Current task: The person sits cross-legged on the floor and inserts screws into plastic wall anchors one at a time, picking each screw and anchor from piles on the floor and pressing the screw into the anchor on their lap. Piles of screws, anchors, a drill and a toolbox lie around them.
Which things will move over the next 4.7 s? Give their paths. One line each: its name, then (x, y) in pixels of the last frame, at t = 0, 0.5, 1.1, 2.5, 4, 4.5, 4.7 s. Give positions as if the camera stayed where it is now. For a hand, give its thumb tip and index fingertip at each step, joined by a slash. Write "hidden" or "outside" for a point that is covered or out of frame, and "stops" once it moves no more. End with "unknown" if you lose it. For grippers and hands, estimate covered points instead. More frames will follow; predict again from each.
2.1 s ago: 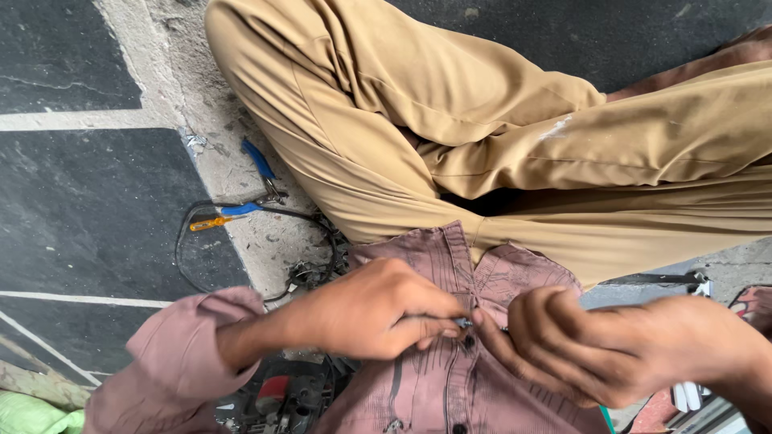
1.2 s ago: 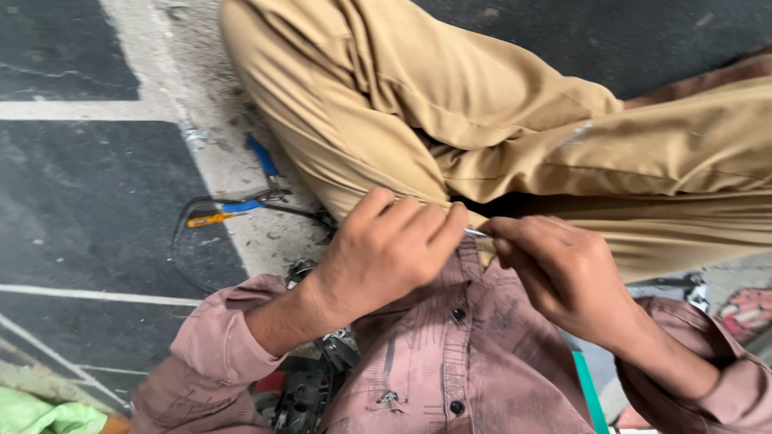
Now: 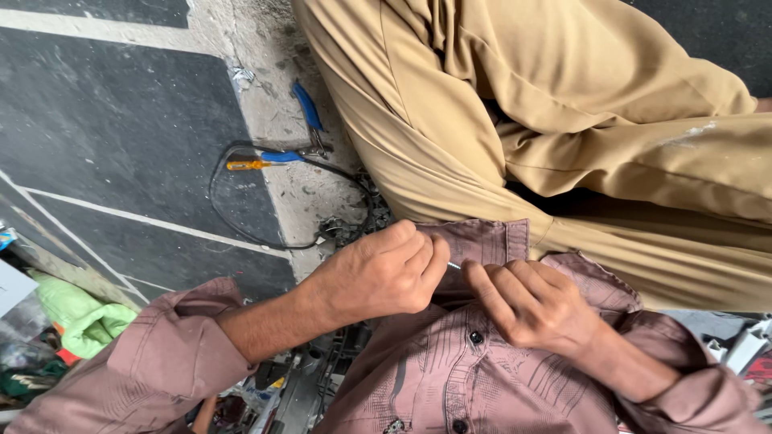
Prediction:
silver metal screw: (457, 266) (430, 259) (453, 289) hidden hidden hidden hidden
white plastic wall anchor: hidden hidden hidden hidden hidden (594, 148) (596, 188)
left hand: (422, 259)/(426, 236) (404, 258)/(399, 245) (423, 309)/(406, 294) (540, 79)/(556, 32) unknown
right hand: (500, 281)/(477, 258) (451, 279)/(449, 258) (489, 297)/(473, 280) unknown

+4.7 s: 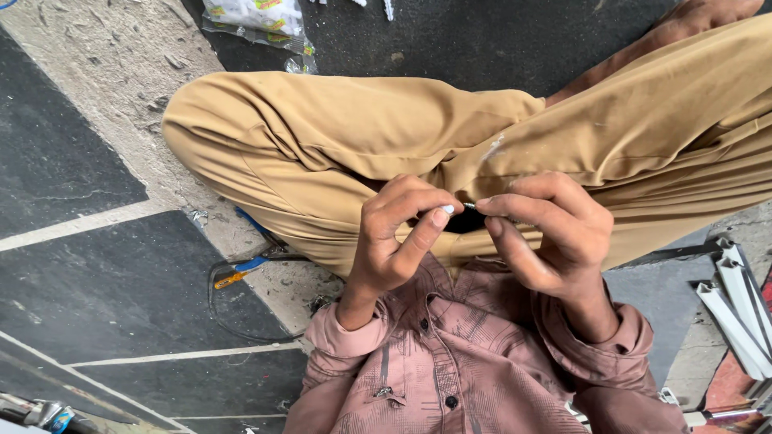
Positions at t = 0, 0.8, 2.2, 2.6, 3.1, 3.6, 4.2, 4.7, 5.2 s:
silver metal screw: (475, 206) (502, 238) (520, 238) (518, 240) (513, 234) (487, 225) (446, 200) (448, 207) (440, 208)
white plastic wall anchor: (448, 210) (451, 230) (460, 238) (460, 237) (459, 233) (454, 229) (413, 185) (410, 182) (404, 187)
left hand: (440, 213)/(450, 205) (442, 232)/(451, 222) (455, 242)/(464, 236) (455, 243)/(462, 235) (455, 240)/(461, 229) (445, 232)/(452, 221) (398, 185)/(413, 171) (393, 177)/(415, 167) (388, 184)/(406, 177)
right hand: (495, 215)/(493, 198) (484, 232)/(486, 216) (502, 222)/(514, 226) (496, 225)/(511, 226) (489, 221)/(504, 220) (486, 232)/(492, 210) (457, 211)/(462, 191) (456, 214)/(459, 204) (448, 215)/(450, 204)

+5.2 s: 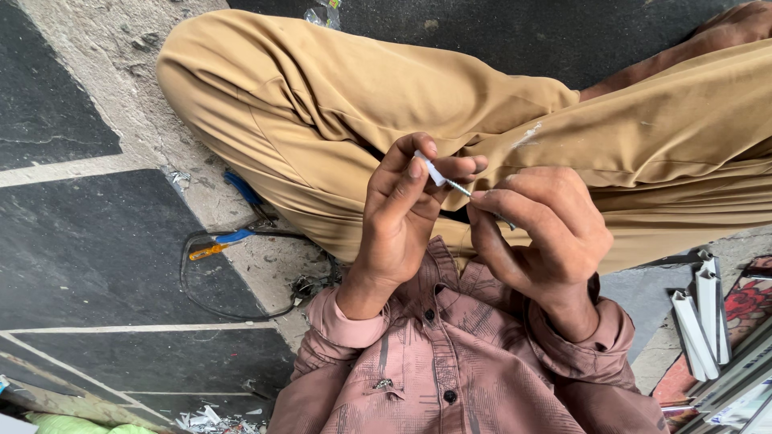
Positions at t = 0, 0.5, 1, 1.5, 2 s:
silver metal screw: (470, 194) (465, 190) (461, 177) (418, 160) (440, 183)
white plastic wall anchor: (429, 168) (427, 171) (427, 166) (370, 140) (393, 161)
left hand: (413, 163)/(433, 157) (420, 173)/(430, 163) (423, 171)/(428, 155) (359, 142)/(372, 124) (382, 161)/(398, 145)
right hand: (475, 203)/(486, 191) (468, 191)/(486, 180) (474, 163)/(478, 174) (460, 359)/(470, 398) (456, 208)/(464, 163)

